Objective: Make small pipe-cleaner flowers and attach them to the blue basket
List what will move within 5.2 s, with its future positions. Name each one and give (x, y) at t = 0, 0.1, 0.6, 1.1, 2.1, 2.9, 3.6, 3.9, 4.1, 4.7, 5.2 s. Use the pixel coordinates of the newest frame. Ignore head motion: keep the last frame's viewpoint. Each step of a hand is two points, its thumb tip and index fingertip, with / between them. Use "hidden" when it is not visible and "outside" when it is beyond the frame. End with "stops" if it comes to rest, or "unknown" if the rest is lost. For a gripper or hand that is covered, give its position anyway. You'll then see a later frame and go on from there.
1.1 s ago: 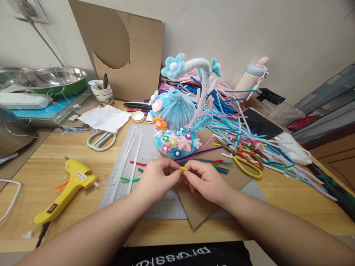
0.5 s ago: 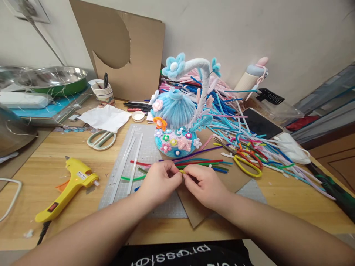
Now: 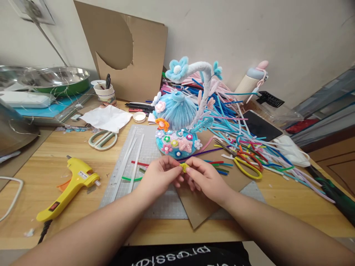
small yellow pipe-cleaner flower: (184, 168) (185, 167) (185, 173) (184, 167) (184, 167) (184, 171) (187, 187) stops
white pipe cleaner: hidden hidden hidden hidden hidden hidden hidden hidden hidden (275, 136) (190, 175)
left hand: (186, 167)/(180, 169) (186, 169)/(182, 171) (181, 175)/(182, 179) (186, 167)/(180, 168) (185, 171)/(182, 175) (188, 171)/(181, 171) (184, 186)/(187, 186) (183, 178)/(186, 177) (178, 169)/(183, 168) (184, 175)/(187, 176) (193, 179)/(190, 173)
right hand: (186, 166)/(187, 175) (185, 169)/(188, 178) (187, 176)/(196, 185) (187, 166)/(188, 173) (186, 170)/(190, 177) (188, 171)/(188, 172) (244, 145)/(237, 144) (251, 138)/(250, 139) (243, 138)/(251, 146) (299, 113)/(300, 119) (200, 177)/(196, 182)

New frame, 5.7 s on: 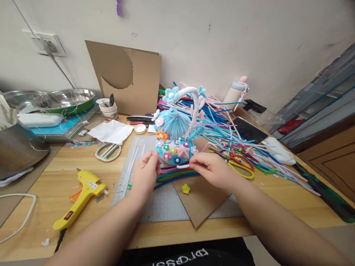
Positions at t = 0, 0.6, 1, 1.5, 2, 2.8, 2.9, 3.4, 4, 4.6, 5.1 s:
white pipe cleaner: (185, 166) (187, 170) (187, 170) (185, 169) (185, 172) (184, 177) (187, 172) (184, 178) (184, 176) (182, 173) (187, 174)
left hand: (160, 152)/(161, 167) (180, 170)/(184, 171) (180, 170)/(181, 173) (182, 169)/(182, 167) (182, 172)/(183, 174) (183, 173)/(183, 175) (184, 176)/(185, 179) (182, 173)/(183, 176) (181, 174)/(183, 176) (182, 170)/(181, 172) (187, 175)/(185, 177)
right hand: (191, 165)/(191, 170) (193, 170)/(193, 174) (193, 170)/(194, 173) (190, 170)/(193, 174) (189, 174)/(190, 177) (187, 183)/(183, 185) (191, 172)/(187, 172) (190, 185)/(184, 187) (189, 183)/(184, 184) (188, 183)/(185, 184) (191, 174)/(184, 178)

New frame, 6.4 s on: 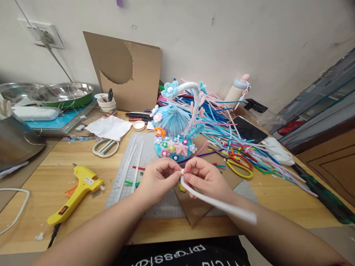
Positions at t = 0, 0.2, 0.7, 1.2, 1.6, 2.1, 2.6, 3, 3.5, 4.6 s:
white pipe cleaner: (215, 202) (212, 213) (215, 185) (211, 183) (211, 186) (210, 195) (165, 155) (171, 142) (188, 186) (209, 203)
left hand: (183, 172)/(181, 174) (186, 173)/(182, 174) (188, 173)/(182, 177) (185, 171)/(179, 174) (181, 172)/(181, 170) (177, 172)/(180, 173) (188, 181)/(187, 184) (183, 183)/(192, 182) (213, 253)/outside (246, 258)/outside
right hand: (183, 175)/(186, 174) (185, 169)/(187, 169) (183, 172)/(183, 172) (182, 170)/(181, 171) (184, 165)/(183, 168) (181, 167)/(180, 169) (187, 177)/(187, 182) (192, 174)/(188, 178) outside outside

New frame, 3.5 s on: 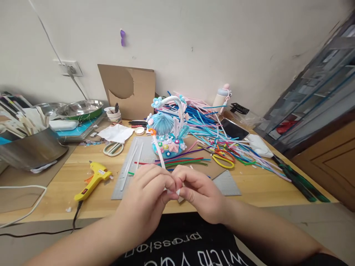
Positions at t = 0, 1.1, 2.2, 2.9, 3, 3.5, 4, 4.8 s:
white pipe cleaner: (160, 155) (170, 162) (185, 207) (210, 180) (214, 173) (226, 175) (220, 181) (212, 188)
left hand: (172, 187)/(175, 196) (186, 185)/(179, 195) (195, 199)/(187, 209) (192, 160)/(190, 162) (195, 160)/(190, 162) (204, 159)/(202, 161) (200, 158)/(200, 162) (199, 159)/(195, 163)
right hand: (178, 190)/(178, 193) (183, 186)/(183, 191) (190, 200)/(190, 207) (191, 166)/(191, 161) (195, 165)/(198, 156) (205, 162)/(204, 164) (202, 166)/(201, 165) (220, 158)/(216, 155)

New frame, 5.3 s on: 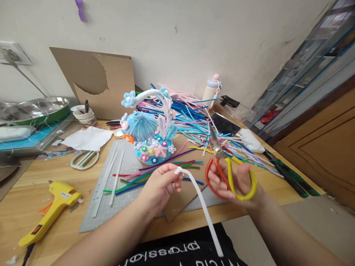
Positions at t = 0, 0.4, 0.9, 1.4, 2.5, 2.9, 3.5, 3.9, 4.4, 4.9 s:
white pipe cleaner: (204, 204) (195, 195) (205, 210) (207, 204) (270, 208) (270, 208) (270, 208) (257, 194) (248, 185) (199, 150)
red and yellow handled scissors: (224, 164) (212, 211) (200, 205) (199, 203) (233, 183) (226, 193) hidden (221, 160) (218, 165) (218, 165)
small white pipe-cleaner ball: hidden hidden hidden hidden (194, 152) (191, 149) (197, 159) (193, 172) (125, 207) hidden
left hand: (183, 170)/(179, 172) (172, 162)/(167, 169) (181, 171)/(179, 174) (185, 170)/(178, 176) (198, 154)/(188, 160) (194, 154)/(186, 158) (200, 161)/(196, 162) (197, 172)/(190, 176) (125, 210)/(123, 213) (126, 207)/(128, 212)
right hand: (245, 162)/(213, 170) (216, 196)/(210, 226) (208, 191)/(202, 223) (209, 182)/(199, 216) (213, 159)/(215, 179) (217, 166)/(210, 185) (230, 166)/(221, 200) (214, 159)/(214, 155) (250, 190)/(254, 194) (202, 148)/(201, 144)

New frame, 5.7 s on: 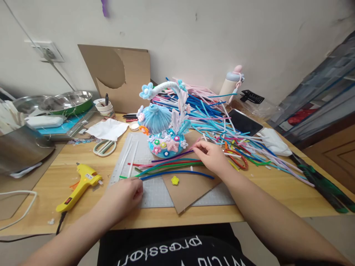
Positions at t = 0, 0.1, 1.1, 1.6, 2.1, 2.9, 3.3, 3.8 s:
small white pipe-cleaner ball: hidden hidden (143, 194) (143, 194) (150, 188) (165, 178) (176, 168) (176, 173)
left hand: (137, 192)/(136, 199) (136, 192)/(137, 198) (142, 195)/(139, 202) (142, 196)/(140, 203) (143, 201)/(142, 207) (165, 177)/(163, 183) (178, 166)/(176, 172) (177, 172)/(175, 169)
right hand: (194, 149)/(192, 151) (195, 148)/(193, 150) (196, 148)/(193, 150) (196, 148)/(193, 150) (193, 150)/(191, 152) (176, 169)/(174, 168) (177, 167)/(176, 167) (175, 173)/(176, 173)

